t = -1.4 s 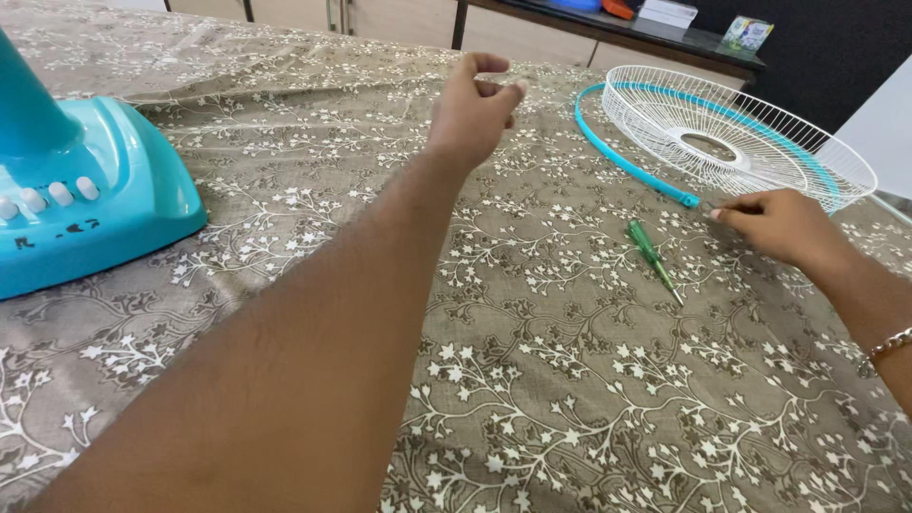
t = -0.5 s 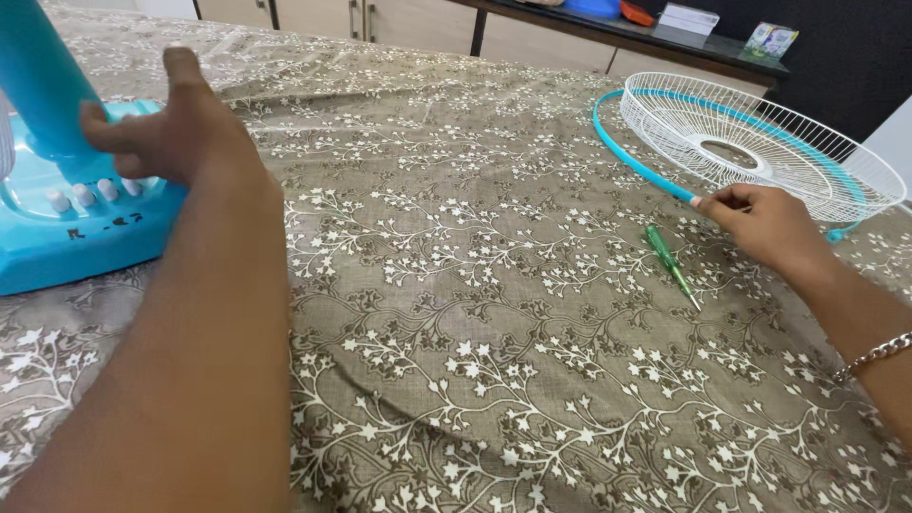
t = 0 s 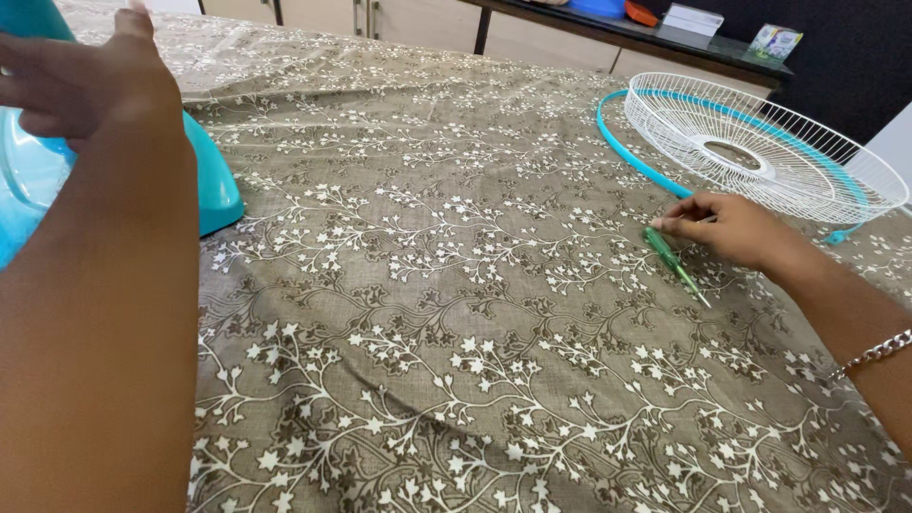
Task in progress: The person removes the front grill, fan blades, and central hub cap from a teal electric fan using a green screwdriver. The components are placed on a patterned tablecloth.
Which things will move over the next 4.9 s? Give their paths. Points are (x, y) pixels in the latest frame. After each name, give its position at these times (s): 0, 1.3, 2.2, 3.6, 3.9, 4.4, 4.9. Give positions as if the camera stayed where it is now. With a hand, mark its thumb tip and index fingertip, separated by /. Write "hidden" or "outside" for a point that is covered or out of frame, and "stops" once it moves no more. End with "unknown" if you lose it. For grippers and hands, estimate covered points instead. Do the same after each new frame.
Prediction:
teal table fan with white rear grill: (36, 21) (75, 68) (421, 19) (439, 26) stops
green screwdriver: (675, 265) (700, 174) (702, 185) (730, 242) stops
black hub cap: hidden hidden (552, 22) (619, 51) (610, 61) (607, 69) (601, 67)
translucent white three-blade fan propeller: hidden hidden (603, 84) (603, 84) (603, 84) (597, 93) (589, 98)
left hand: (133, 29)/(2, 45) (55, 60)/(42, 68) (298, 8)/(335, 15) (590, 36)/(593, 10) (616, 78)/(605, 35) (577, 49)/(585, 25) (559, 43)/(576, 23)
right hand: (658, 228)/(668, 227) (694, 138)/(676, 146) (671, 164)/(685, 144) (769, 91)/(786, 77) (649, 68)/(662, 25) (614, 88)/(614, 44) (576, 96)/(617, 51)

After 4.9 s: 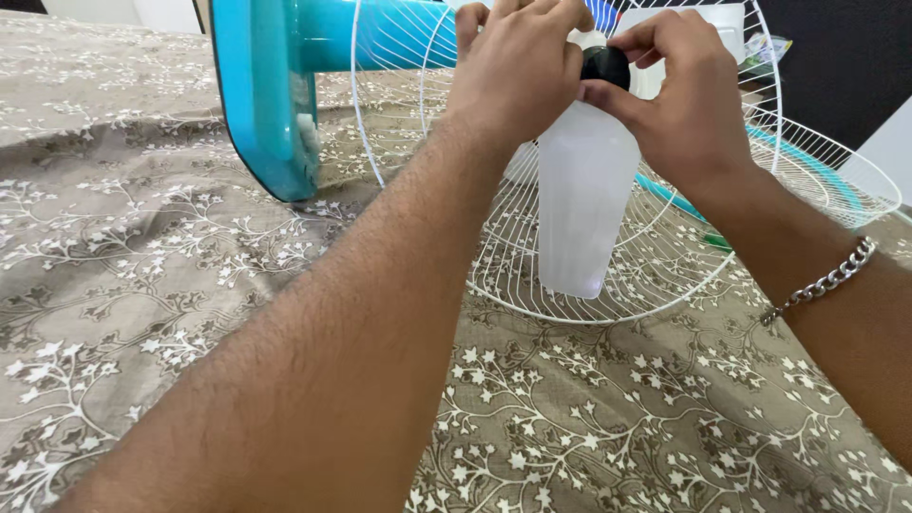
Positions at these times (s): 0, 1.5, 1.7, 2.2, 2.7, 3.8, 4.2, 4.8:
black hub cap: (606, 71) (616, 60) (620, 60) (619, 68) (621, 69) (615, 61) (609, 50) (611, 64)
translucent white three-blade fan propeller: (596, 103) (610, 90) (610, 92) (610, 89) (609, 96) (611, 84) (608, 78) (606, 86)
left hand: (566, 47)/(582, 27) (642, 72)/(586, 60) (640, 69)/(584, 63) (644, 76)/(588, 63) (643, 71)/(581, 63) (633, 81)/outside (632, 76)/(598, 27) (620, 84)/(626, 48)
right hand: (583, 100)/(624, 55) (659, 128)/(640, 145) (656, 132)/(637, 145) (559, 213)/(636, 151) (584, 245)/(682, 123) (720, 61)/(726, 127) (631, 153)/(656, 129) (725, 48)/(767, 37)

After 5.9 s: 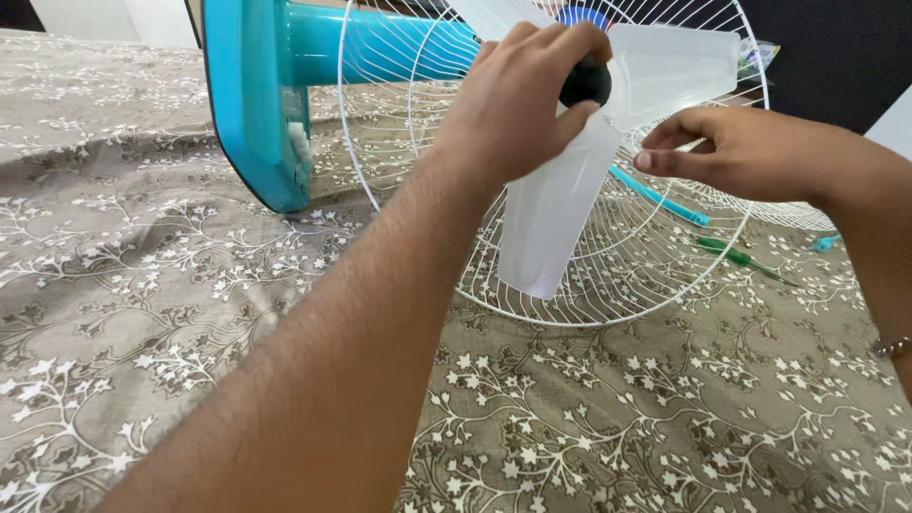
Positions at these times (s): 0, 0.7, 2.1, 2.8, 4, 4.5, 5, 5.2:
left hand: (591, 112)/(599, 56) (558, 114)/(543, 48) (593, 107)/(592, 63) (610, 124)/(614, 68) (623, 107)/(628, 34) (604, 112)/(616, 42) (600, 115)/(610, 46) (609, 99)/(613, 33)
right hand: (635, 166)/(663, 146) (609, 197)/(645, 177) (639, 141)/(695, 134) (612, 168)/(649, 217) (668, 151)/(733, 108) (619, 121)/(642, 115) (629, 93)/(684, 62) (641, 103)/(693, 108)

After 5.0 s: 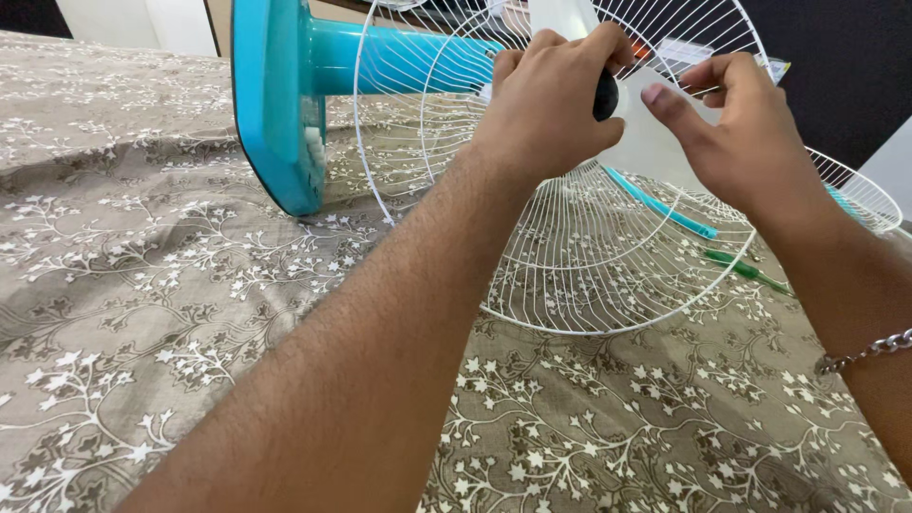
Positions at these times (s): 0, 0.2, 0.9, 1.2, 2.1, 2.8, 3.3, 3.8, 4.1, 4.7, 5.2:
black hub cap: (604, 94) (605, 91) (606, 88) (613, 95) (654, 112) (788, 136) (810, 158) (753, 216) (766, 217) (778, 223) (778, 223)
translucent white three-blade fan propeller: (610, 111) (608, 113) (601, 108) (607, 115) (606, 119) (587, 101) (587, 98) (589, 102) (587, 100) (588, 107) (575, 108)
left hand: (610, 128)/(620, 63) (619, 113)/(623, 51) (627, 106)/(634, 49) (605, 84)/(682, 17) (659, 131)/(685, 38) (554, 145)/(485, 102) (573, 114)/(501, 90) (574, 81)/(519, 67) (586, 81)/(557, 88) (593, 94)/(563, 108) (588, 93)/(563, 121)
right hand: (638, 108)/(691, 79) (649, 117)/(701, 123) (683, 107)/(756, 35) (666, 109)/(680, 91) (665, 100)/(673, 81) (814, 139)/(816, 139) (836, 168)/(846, 163) (774, 224)/(794, 225) (787, 221)/(822, 223) (618, 148)/(586, 170) (603, 127)/(575, 134)

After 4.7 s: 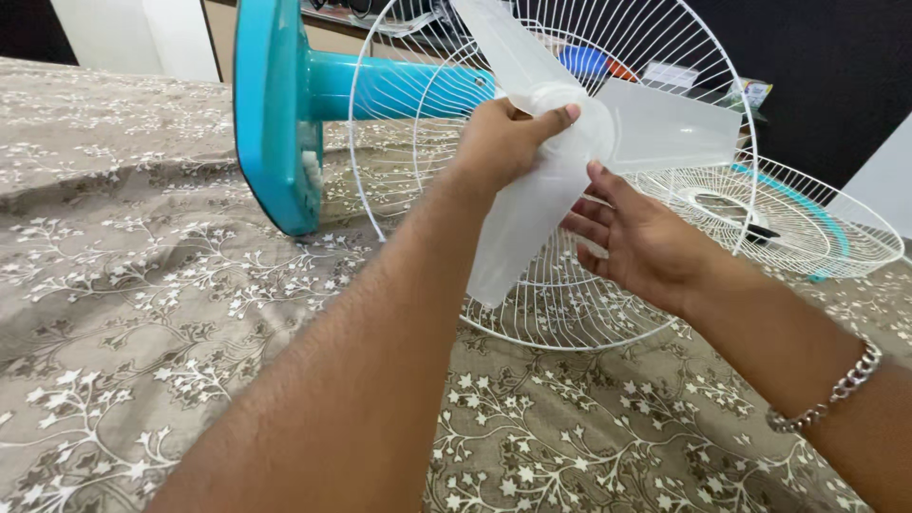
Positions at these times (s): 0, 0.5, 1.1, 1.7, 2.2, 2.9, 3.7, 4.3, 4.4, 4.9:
teal table fan with white rear grill: (449, 91) (449, 91) (449, 91) (449, 91) (449, 91) (449, 91) (449, 91) (452, 90) (453, 87) (437, 137)
translucent white three-blade fan propeller: (570, 125) (552, 129) (561, 125) (601, 103) (831, 57) (798, 196) (808, 209) stops
left hand: (577, 113)/(550, 126) (572, 112)/(551, 137) (576, 103)/(558, 125) (565, 141)/(516, 142) (431, 143)/(395, 113) (368, 178)/(373, 191) (434, 175)/(391, 108) (377, 113)/(366, 121) (370, 103)/(374, 126) (357, 174)/(353, 188)
right hand: (602, 163)/(573, 184) (587, 144)/(562, 150) (593, 133)/(562, 142) (658, 176)/(640, 157) (846, 96)/(818, 81) (824, 189)/(816, 209) (787, 133)/(824, 123) (723, 190)/(708, 184) (727, 185)/(711, 180) (737, 120)/(722, 120)

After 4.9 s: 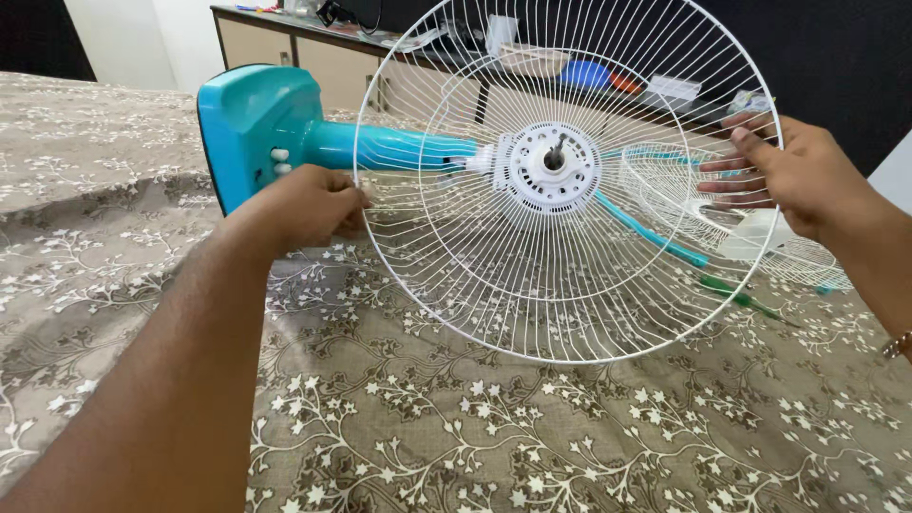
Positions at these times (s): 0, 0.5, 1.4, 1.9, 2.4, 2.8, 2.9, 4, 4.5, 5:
left hand: (370, 188)/(366, 201) (400, 134)/(395, 149) (513, 148)/(501, 94) (576, 203)/(568, 155) (595, 166)/(579, 121) (602, 168)/(586, 115) (603, 168)/(586, 118) (588, 170)/(551, 131) (586, 159)/(545, 123) (578, 167)/(561, 127)
right hand: (743, 133)/(729, 133) (737, 127)/(724, 125) (676, 116)/(707, 75) (583, 150)/(578, 134) (596, 123)/(584, 110) (599, 123)/(590, 109) (601, 125)/(592, 110) (563, 137)/(560, 130) (560, 129)/(554, 120) (558, 136)/(557, 123)

